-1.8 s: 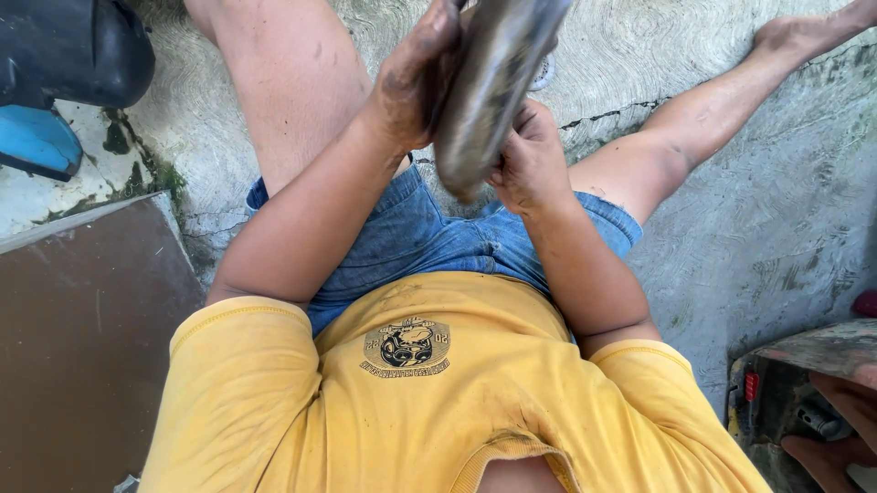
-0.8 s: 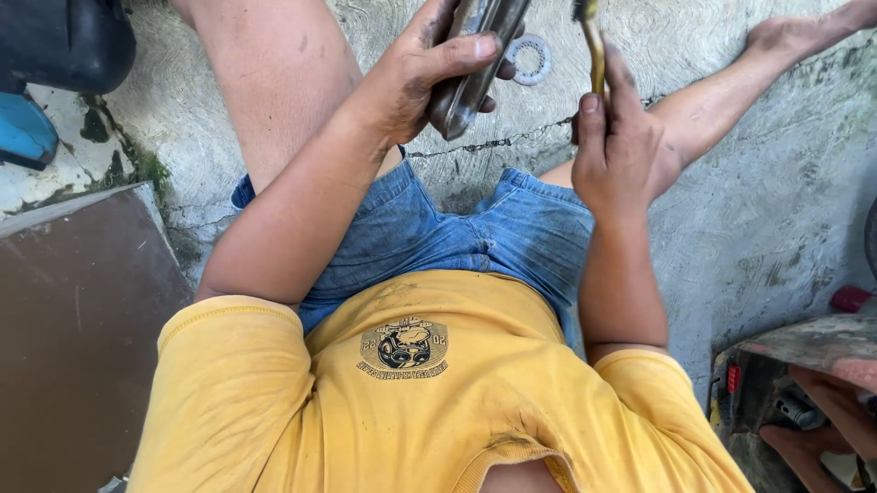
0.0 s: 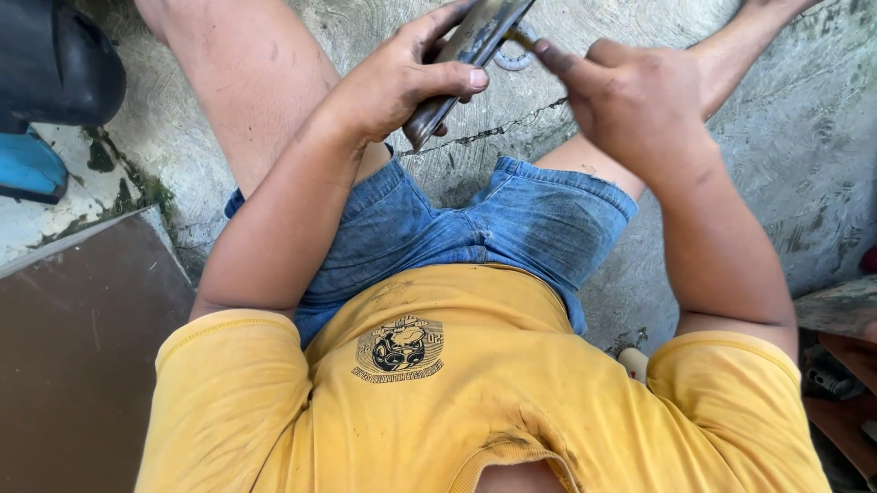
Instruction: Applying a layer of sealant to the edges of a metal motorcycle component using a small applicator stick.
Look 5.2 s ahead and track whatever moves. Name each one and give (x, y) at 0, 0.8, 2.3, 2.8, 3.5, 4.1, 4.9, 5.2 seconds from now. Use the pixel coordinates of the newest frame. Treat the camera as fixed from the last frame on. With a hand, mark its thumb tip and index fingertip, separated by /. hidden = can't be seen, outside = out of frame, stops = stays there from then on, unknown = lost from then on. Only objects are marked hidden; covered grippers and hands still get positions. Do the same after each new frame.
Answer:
dark metal cover: (480, 38) (487, 44) (449, 36) (440, 40) (426, 39) (435, 37) (427, 47) (428, 45)
small yellow brush: (540, 49) (512, 90) (486, 117) (495, 108) (492, 113) (511, 106) (478, 136) (486, 125)
left hand: (479, 82)/(477, 2) (487, 94)/(489, 11) (468, 71)/(463, 33) (453, 97)/(462, 22) (395, 94)/outside (433, 118)/outside (421, 156)/outside (431, 159)/outside
right hand: (578, 62)/(553, 39) (544, 108)/(521, 89) (512, 141)/(489, 105) (526, 135)/(500, 97) (528, 142)/(513, 107) (551, 126)/(523, 101) (522, 161)/(502, 141) (527, 146)/(496, 118)

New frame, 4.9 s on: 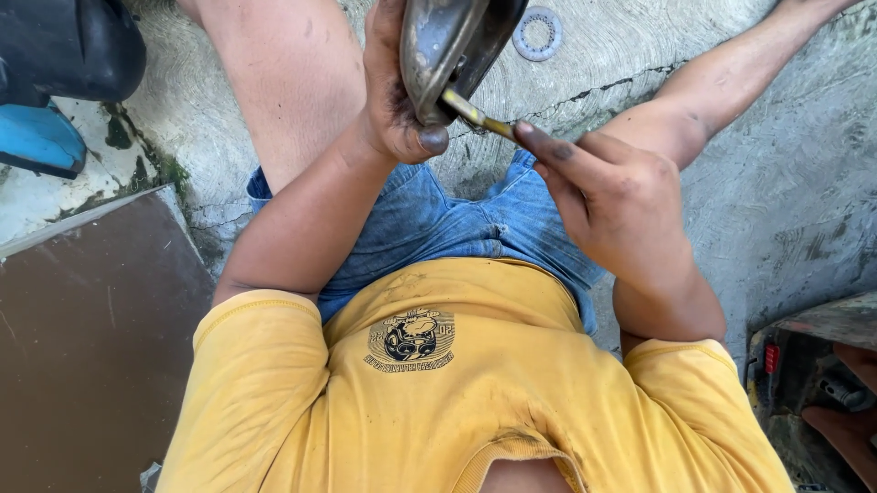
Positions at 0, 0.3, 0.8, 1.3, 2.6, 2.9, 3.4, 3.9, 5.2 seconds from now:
dark metal cover: (459, 34) (462, 32) (452, 23) (465, 27) (445, 18) (439, 15) (420, 10) (443, 12) outside
small yellow brush: (503, 130) (512, 119) (502, 107) (505, 106) (495, 67) (505, 42) (477, 83) (454, 68) outside
left hand: (444, 147)/outside (454, 151)/outside (431, 120)/outside (448, 120)/outside (358, 13)/outside (364, 17)/outside (401, 85)/outside (347, 31)/outside (338, 14)/outside
right hand: (546, 158)/(529, 136) (552, 143)/(524, 112) (536, 145)/(519, 110) (540, 134)/(520, 104) (526, 102)/(516, 60) (526, 85)/(521, 54) (510, 126)/(497, 80) (491, 117)/(475, 71) (501, 66)/(485, 3)

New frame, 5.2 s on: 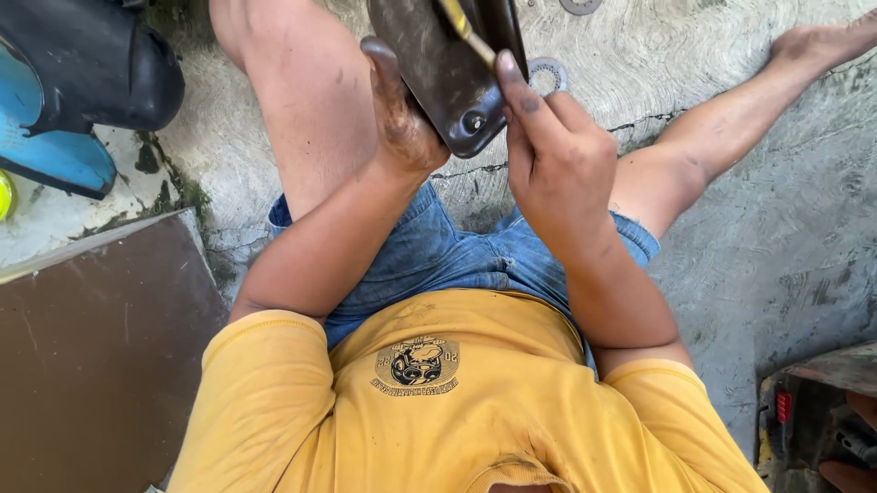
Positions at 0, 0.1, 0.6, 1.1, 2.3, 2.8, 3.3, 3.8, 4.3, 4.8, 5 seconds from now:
dark metal cover: (441, 44) (439, 39) (434, 37) (436, 35) (475, 30) (484, 33) (486, 33) (472, 26) (486, 33) (483, 38) (479, 37)
small yellow brush: (484, 51) (455, 86) (468, 126) (469, 114) (469, 77) (466, 73) (464, 70) (494, 24) (484, 46) (490, 53) (478, 67)
left hand: (373, 61)/(429, 11) (364, 66)/(418, 10) (350, 73)/(403, 20) (354, 54)/(411, 4) (406, 57)/(451, 28) (413, 53)/(466, 28) (410, 51)/(467, 19) (398, 33)/(467, 8) (416, 38)/(489, 15) (397, 33)/(472, 15) (413, 45)/(461, 5)
right hand: (515, 109)/(504, 57) (487, 137)/(472, 101) (502, 168)/(490, 129) (500, 154)/(489, 114) (498, 142)/(490, 78) (496, 138)/(489, 73) (493, 139)/(483, 72) (524, 93)/(506, 31) (512, 110)/(496, 59) (515, 115)/(494, 67) (511, 136)/(497, 75)

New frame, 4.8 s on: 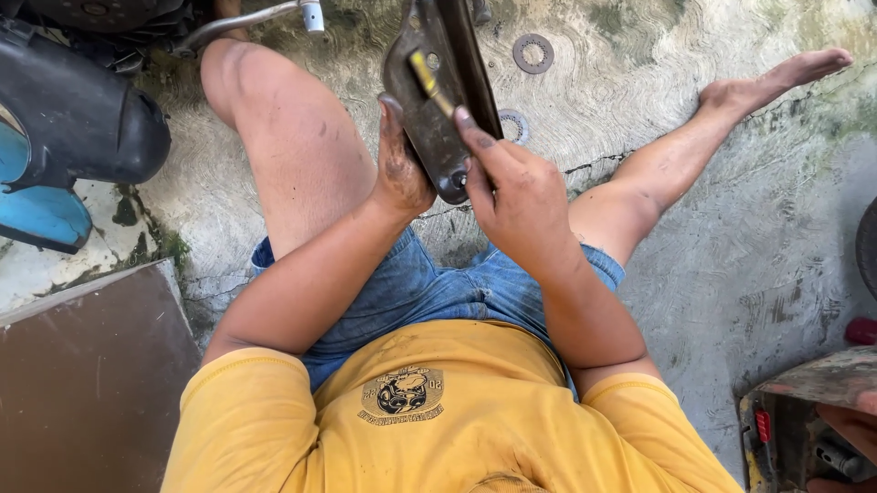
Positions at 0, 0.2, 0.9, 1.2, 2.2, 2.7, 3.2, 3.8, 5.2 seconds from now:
small yellow brush: (447, 108) (437, 120) (469, 82) (462, 107) (476, 110) (472, 105) (479, 109) (471, 126) (467, 111)
left hand: (365, 92)/(431, 74) (379, 103)/(420, 67) (396, 111)/(428, 55) (384, 99)/(429, 65) (390, 93)/(432, 64) (399, 98)/(442, 75) (402, 102)/(444, 79) (410, 99)/(433, 61) (411, 99)/(442, 74)
right hand: (473, 159)/(451, 119) (472, 176)/(454, 126) (493, 142)/(486, 92) (489, 162)/(477, 115) (497, 158)/(492, 110) (495, 152)/(492, 105) (500, 159)/(497, 114) (491, 175)/(487, 134) (486, 162)/(480, 119)

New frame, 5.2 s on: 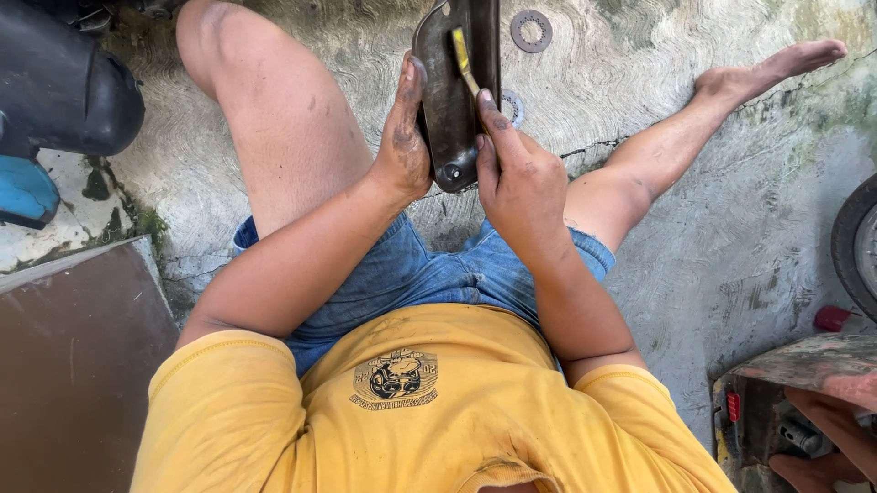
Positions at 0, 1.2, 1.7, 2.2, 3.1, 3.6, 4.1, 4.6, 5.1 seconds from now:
dark metal cover: (456, 79) (474, 67) (454, 84) (438, 134) (406, 128) outside outside outside outside
small yellow brush: (473, 86) (519, 160) (494, 160) (466, 127) (450, 115) outside outside outside outside
left hand: (413, 72)/(447, 46) (442, 38)/(460, 18) (415, 49)/(455, 54) (423, 108)/(414, 80) (369, 102)/(396, 99) unknown
right hand: (490, 141)/(486, 95) (528, 199)/(522, 162) (508, 197)/(502, 163) (480, 167)/(476, 129) (464, 162)/(459, 127) (737, 62)/outside (665, 39)/outside (572, 62)/outside (563, 67)/outside

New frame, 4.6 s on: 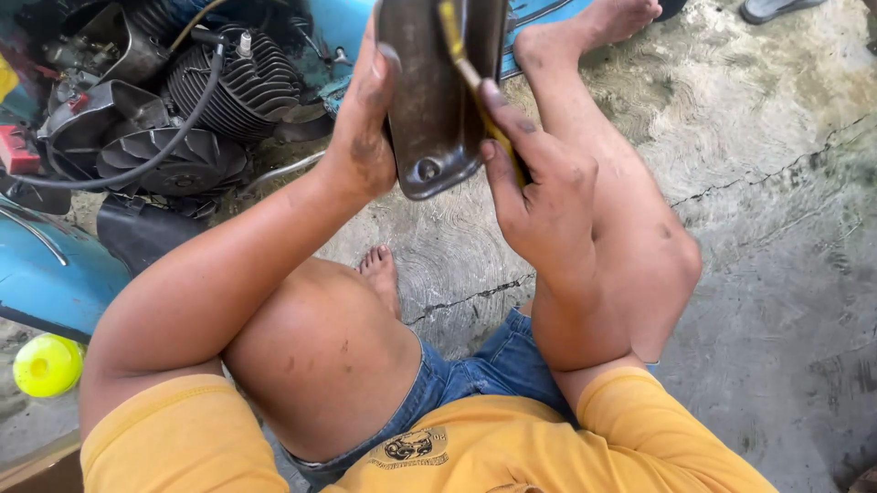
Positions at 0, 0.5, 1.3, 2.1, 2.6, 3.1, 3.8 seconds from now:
dark metal cover: (438, 68) (435, 72) (447, 73) (424, 71) (406, 80) (414, 83) (435, 84)
small yellow brush: (470, 74) (470, 81) (470, 81) (448, 86) (416, 98) (426, 91) (461, 72)
left hand: (385, 64)/outside (386, 78)/outside (396, 45)/outside (381, 52)/outside (334, 64)/(407, 18) (351, 75)/outside (398, 75)/(399, 18)
right hand: (488, 151)/(489, 95) (490, 156)/(492, 99) (486, 145)/(490, 96) (469, 149)/(469, 98) (441, 161)/(435, 111) (444, 153)/(445, 104) (465, 122)/(475, 79)

